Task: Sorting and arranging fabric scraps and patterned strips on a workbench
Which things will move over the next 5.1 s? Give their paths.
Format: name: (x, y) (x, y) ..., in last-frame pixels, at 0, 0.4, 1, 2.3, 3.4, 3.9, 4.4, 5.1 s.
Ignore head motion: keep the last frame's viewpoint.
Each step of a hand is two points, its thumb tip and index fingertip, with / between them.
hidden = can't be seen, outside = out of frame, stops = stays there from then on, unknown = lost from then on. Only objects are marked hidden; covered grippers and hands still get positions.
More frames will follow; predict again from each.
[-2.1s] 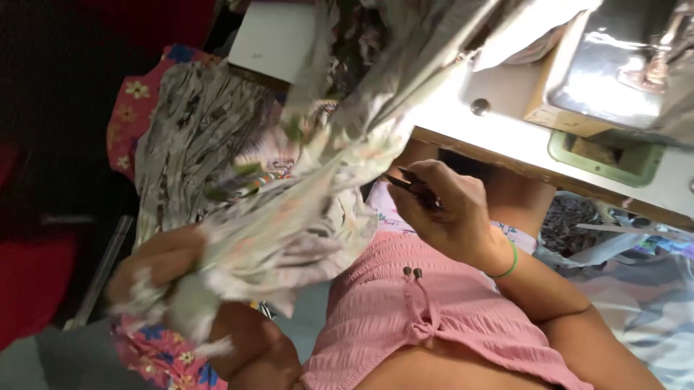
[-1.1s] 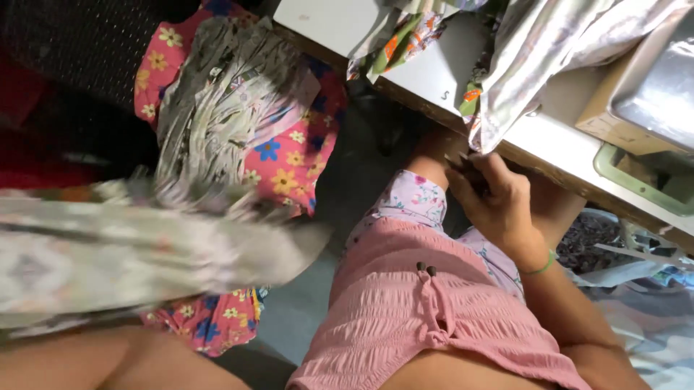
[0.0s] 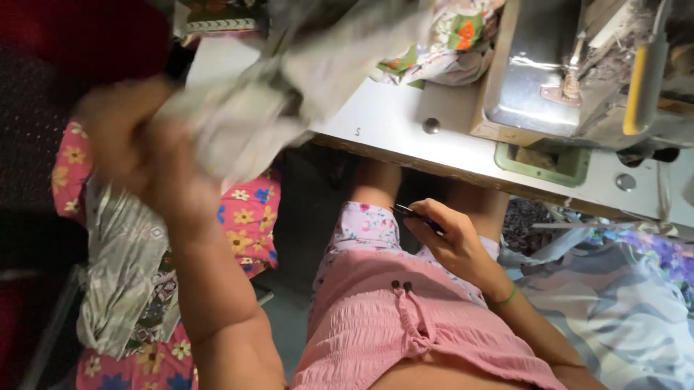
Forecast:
dark thread snips: (421, 219) (364, 213) (326, 212) (410, 185) (403, 166) (372, 212) (415, 148) (416, 187)
bunch of grey-green patterned fabric pieces: (304, 81) (300, 141) (336, 118) (347, 95) (336, 114) (359, 109) (364, 94) (354, 91)
left hand: (184, 119)/(195, 110) (277, 204)/(276, 188) (333, 214)/(319, 178) (303, 228)/(284, 193) (334, 226)/(327, 195) (359, 203)/(338, 135) (341, 211)/(347, 166) (350, 208)/(349, 173)
right hand: (409, 224)/(410, 220) (345, 226)/(355, 208) (314, 218)/(323, 203) (390, 192)/(410, 186) (389, 168)/(405, 167) (362, 203)/(368, 204) (403, 148)/(419, 153) (391, 190)/(396, 187)

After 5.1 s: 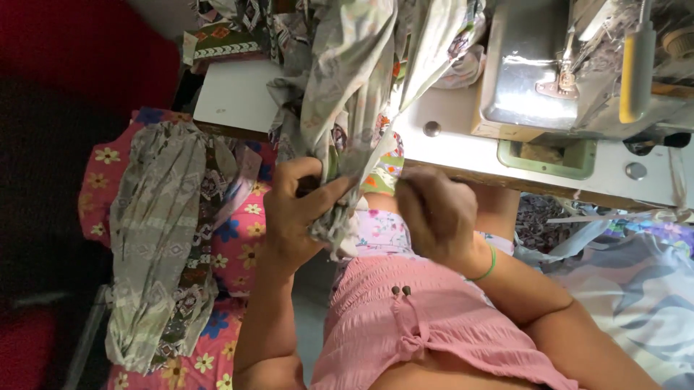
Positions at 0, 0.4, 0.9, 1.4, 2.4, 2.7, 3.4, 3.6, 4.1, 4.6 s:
dark thread snips: (418, 190) (409, 157) (413, 187) (393, 193) (382, 204) (407, 180) (382, 212) (401, 200) (418, 155) (406, 183)
bunch of grey-green patterned fabric pieces: (347, 103) (346, 106) (350, 101) (366, 100) (363, 100) (352, 95) (365, 102) (352, 90) (358, 95) (358, 88)
left hand: (355, 214)/(351, 181) (353, 217)/(345, 191) (345, 203)/(354, 172) (362, 201)/(354, 179) (372, 198)/(367, 150) (342, 184)/(338, 158) (380, 193)/(381, 150) (352, 174)/(355, 160) (345, 177)/(343, 175) (353, 164)/(357, 147)
right hand: (393, 194)/(398, 191) (392, 159)/(407, 161) (402, 188)/(408, 187) (383, 190)/(401, 196) (370, 205)/(386, 207) (400, 192)/(403, 190) (379, 207)/(387, 211) (390, 205)/(396, 203) (401, 154)/(415, 159) (393, 190)/(401, 187)

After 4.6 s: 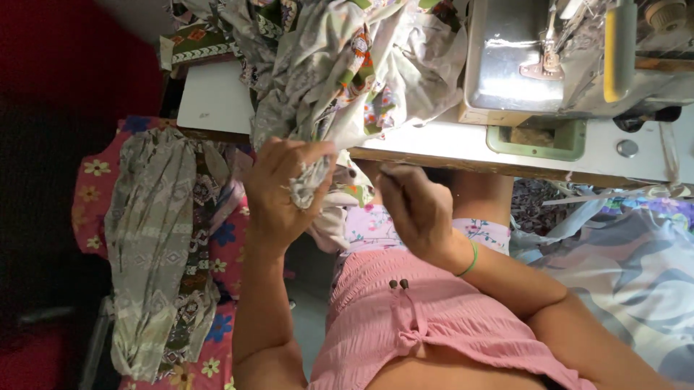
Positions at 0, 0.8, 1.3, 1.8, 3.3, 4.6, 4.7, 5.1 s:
dark thread snips: (390, 179) (363, 175) (397, 116) (393, 151) (401, 114) (439, 195) (436, 200) (382, 198)
bunch of grey-green patterned fabric pieces: (331, 87) (333, 87) (325, 83) (319, 90) (318, 80) (131, 227) (151, 237) (68, 384)
left hand: (332, 164)/(335, 147) (355, 175)/(365, 140) (319, 164)/(323, 154) (288, 152)/(292, 147) (315, 139)/(319, 135) (279, 137)/(272, 122) (248, 159)/(238, 147) (137, 267)/(124, 268)
right hand: (378, 187)/(386, 184) (361, 184)/(370, 180) (385, 119)/(400, 124) (379, 152)/(393, 153) (391, 117)/(404, 120) (422, 200)/(436, 191) (420, 206)/(435, 196) (370, 202)/(382, 200)

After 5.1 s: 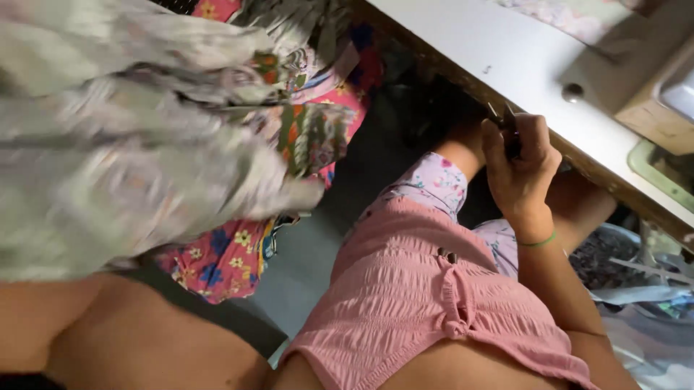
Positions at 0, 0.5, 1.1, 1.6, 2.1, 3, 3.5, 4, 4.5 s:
dark thread snips: (507, 130) (482, 174) outside outside hidden hidden hidden hidden hidden
bunch of grey-green patterned fabric pieces: (136, 152) (120, 99) (257, 21) stops
left hand: (239, 81)/(230, 75) outside outside unknown
right hand: (493, 128)/(506, 132) (469, 168)/(475, 158) outside outside outside (552, 23)/(565, 8) outside outside outside

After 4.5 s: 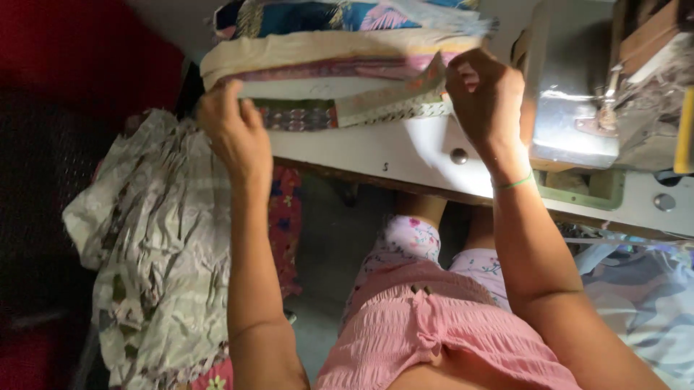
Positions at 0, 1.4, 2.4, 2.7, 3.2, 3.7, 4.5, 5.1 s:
green strip with orange diamonds and white chevrons: (396, 100) (593, 94) (581, 194) (574, 191) (573, 187) (548, 198) (562, 202) (566, 194)
green and grey strip with orange dots: (298, 115) (341, 108) stops
right hand: (456, 60)/(455, 64) (601, 195)/(614, 182) (624, 185)/(612, 188) (595, 197)/(610, 177) (622, 183)/(611, 185) (579, 194)/(574, 201) (572, 204)/(589, 202) (594, 190)/(597, 195)

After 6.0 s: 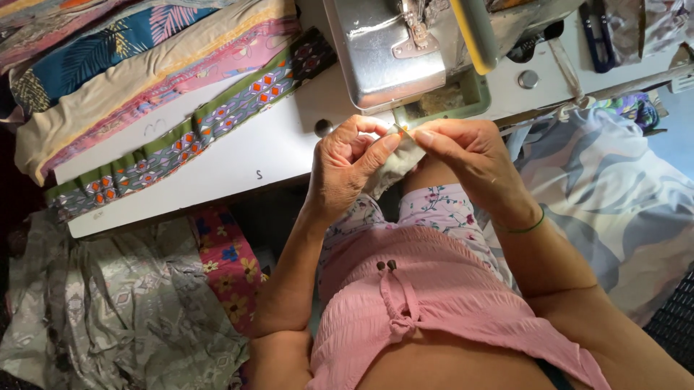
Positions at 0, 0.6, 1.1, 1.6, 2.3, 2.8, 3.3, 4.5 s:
green strip with orange diamonds and white chevrons: (396, 157) (411, 149) (419, 67) (455, 52) (455, 54) (440, 41) (425, 36) (322, 33)
left hand: (398, 142)/(392, 137) (412, 144)/(411, 128) (405, 54)/(404, 50) (458, 78)/(439, 63) (478, 70)/(464, 53) (434, 72)/(427, 48) (420, 72)/(416, 44) (6, 214)/(32, 222)
right hand: (414, 136)/(408, 150) (425, 137)/(429, 133) (438, 67)/(453, 65) (458, 49)/(473, 42) (646, 105)/(669, 96) (600, 101)/(618, 90) (606, 110)/(626, 93) (348, 206)/(340, 201)

